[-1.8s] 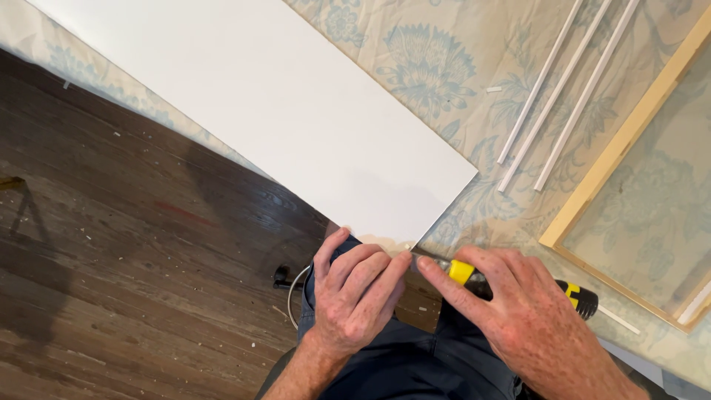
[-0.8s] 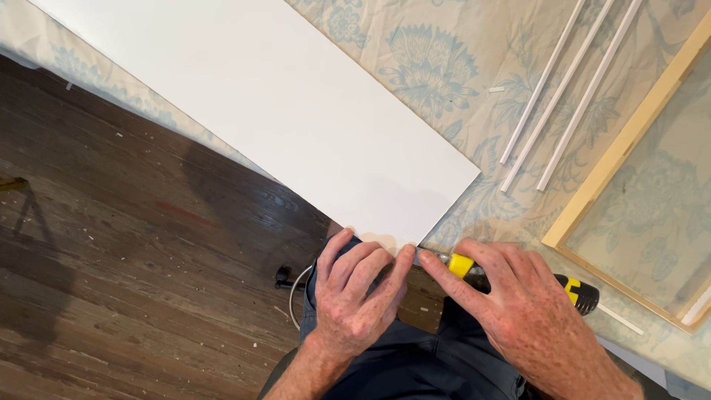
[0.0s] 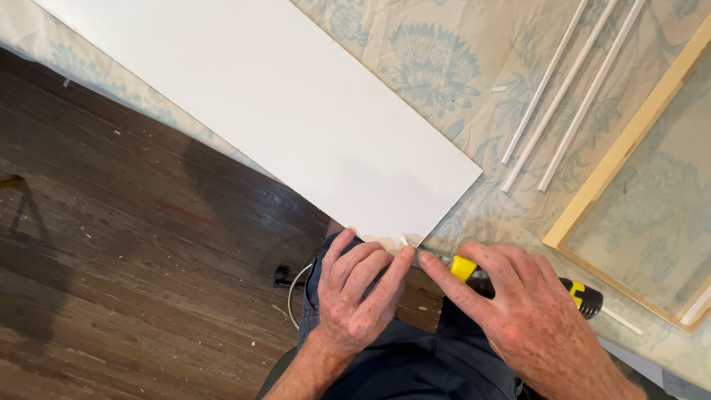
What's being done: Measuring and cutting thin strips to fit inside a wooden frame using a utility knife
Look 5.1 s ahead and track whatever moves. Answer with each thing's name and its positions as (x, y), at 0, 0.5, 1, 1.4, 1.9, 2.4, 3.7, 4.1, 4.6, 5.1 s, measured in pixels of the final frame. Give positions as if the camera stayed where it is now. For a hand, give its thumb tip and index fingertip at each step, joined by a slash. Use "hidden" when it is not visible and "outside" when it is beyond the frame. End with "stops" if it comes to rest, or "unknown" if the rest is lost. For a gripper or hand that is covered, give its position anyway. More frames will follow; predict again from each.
yellow and black utility knife: (491, 279) (563, 336) (694, 358) (671, 347) (651, 332) (651, 327) (657, 328) (660, 330) stops
short thin white strip: (608, 312) (608, 312) (608, 312) (602, 308) (584, 298) (582, 298) (589, 299) (592, 299) stops
small white piece of tape: (404, 240) (465, 294) (593, 306) (574, 302) (560, 288) (550, 284) (551, 281) (553, 282) (561, 282) hidden
left hand: (404, 260)/(409, 251) (424, 284)/(425, 274) (565, 296)/(579, 291) (555, 278)/(571, 275) (566, 296)/(568, 294) (557, 298)/(568, 291) stops
right hand: (482, 281)/(427, 256) (550, 345)/(500, 311) (674, 363)/(627, 323) (646, 356)/(609, 315) (628, 338)/(593, 301) (620, 330)/(587, 296) stops

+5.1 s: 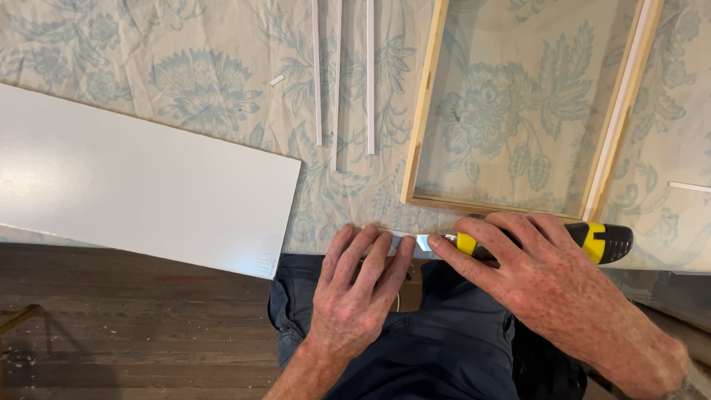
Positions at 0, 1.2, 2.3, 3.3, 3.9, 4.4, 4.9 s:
yellow and black utility knife: (517, 243) (504, 279) (343, 263) (336, 270) (331, 270) stops
short thin white strip: (444, 238) (449, 258) stops
left hand: (401, 256)/(410, 240) (380, 291)/(385, 266) (236, 288)/(238, 283) (229, 288)/(232, 285) (246, 287)/(242, 285) stops
right hand: (484, 257)/(436, 234) (482, 293)/(427, 263) (346, 295)/(268, 266) (340, 297)/(263, 277) (332, 293)/(258, 274) (323, 286)/(254, 276) (329, 289)/(258, 275)

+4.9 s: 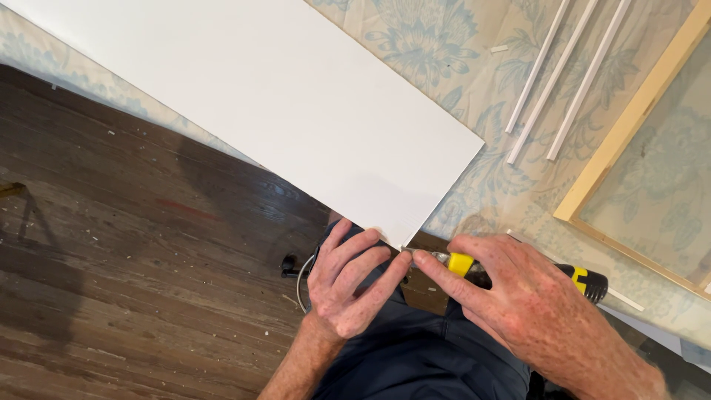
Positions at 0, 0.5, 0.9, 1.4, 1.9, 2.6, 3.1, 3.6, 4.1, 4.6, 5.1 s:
yellow and black utility knife: (494, 272) (493, 271) (493, 273) (494, 275) (496, 277) (578, 330) outside outside outside stops
short thin white strip: (617, 296) (617, 296) (617, 296) (617, 296) (617, 296) (617, 296) (617, 296) (630, 288) (629, 288) (628, 289) (622, 286)
small white piece of tape: hidden hidden (389, 241) (391, 241) (389, 241) (468, 291) (660, 333) (657, 312) (649, 308) stops
left hand: (402, 261)/(408, 256) (400, 256)/(402, 253) (395, 256)/(400, 248) (397, 263)/(398, 250) (393, 263)/(394, 252) (470, 322)/(481, 319) (630, 361)/(635, 348) (639, 333)/(649, 314) (640, 329)/(647, 314) (638, 332)/(643, 314) (634, 329)/(644, 311)
right hand: (469, 287)/(418, 251) (468, 286)/(415, 250) (467, 279)/(416, 253) (467, 279)/(417, 254) (468, 279)/(414, 256) (550, 337)/(499, 308) outside/(691, 353) outside/(691, 324) outside/(682, 319) outside/(681, 318) outside/(684, 318)

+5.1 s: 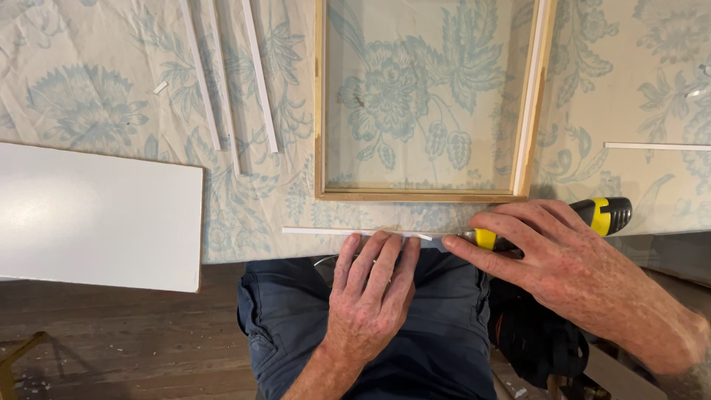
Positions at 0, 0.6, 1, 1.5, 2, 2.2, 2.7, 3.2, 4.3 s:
yellow and black utility knife: (524, 231) (526, 231) (530, 233) (558, 254) (501, 270) (508, 272) (508, 275) (394, 275) (385, 277)
short thin white strip: (368, 232) (368, 233) (368, 234) (370, 232) (368, 233) (368, 232) (368, 229) (348, 220) (354, 218)
left hand: (408, 266)/(416, 242) (409, 265)/(420, 242) (409, 264)/(420, 240) (415, 269)/(430, 244) (411, 277)/(409, 257) (409, 279)/(410, 257) (406, 282)/(409, 256) (398, 284)/(408, 254) (393, 281)/(406, 255)
right hand: (518, 251)/(451, 233) (518, 252)/(452, 234) (518, 254)/(453, 232) (537, 268)/(469, 240) (470, 273)/(430, 239) (481, 276)/(439, 240) (477, 281)/(438, 241) (388, 280)/(339, 239) (379, 280)/(329, 238)

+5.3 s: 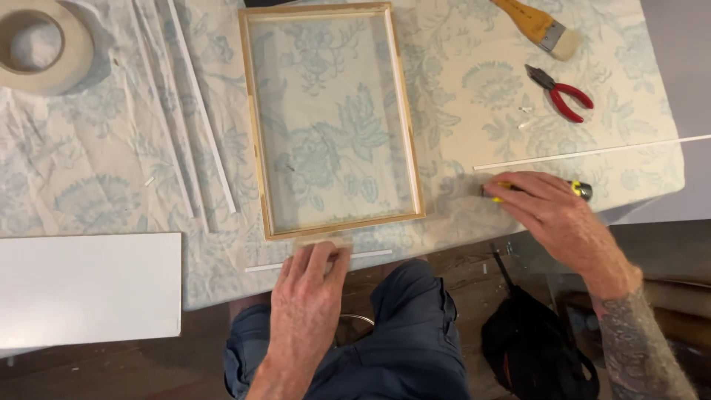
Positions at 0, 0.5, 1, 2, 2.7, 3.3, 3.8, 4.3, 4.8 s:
short thin white strip: (319, 260) (391, 315) (415, 384) (420, 394) (368, 328) (362, 329) (341, 325) (329, 350) (331, 363)
left hand: (327, 265)/(342, 255) (393, 318)/(395, 303) (419, 395)/(415, 372) outside/(419, 390) (372, 332)/(366, 305) (361, 333)/(357, 305) (335, 319)/(330, 290) (339, 361)/(334, 337) (343, 385)/(335, 363)
right hand: (507, 210)/(487, 184) (420, 313)/(429, 296) (414, 377)/(429, 364) (421, 390)/(441, 379) (529, 178)/(522, 180) (555, 116)/(568, 113) (414, 382)/(416, 366) outside outside

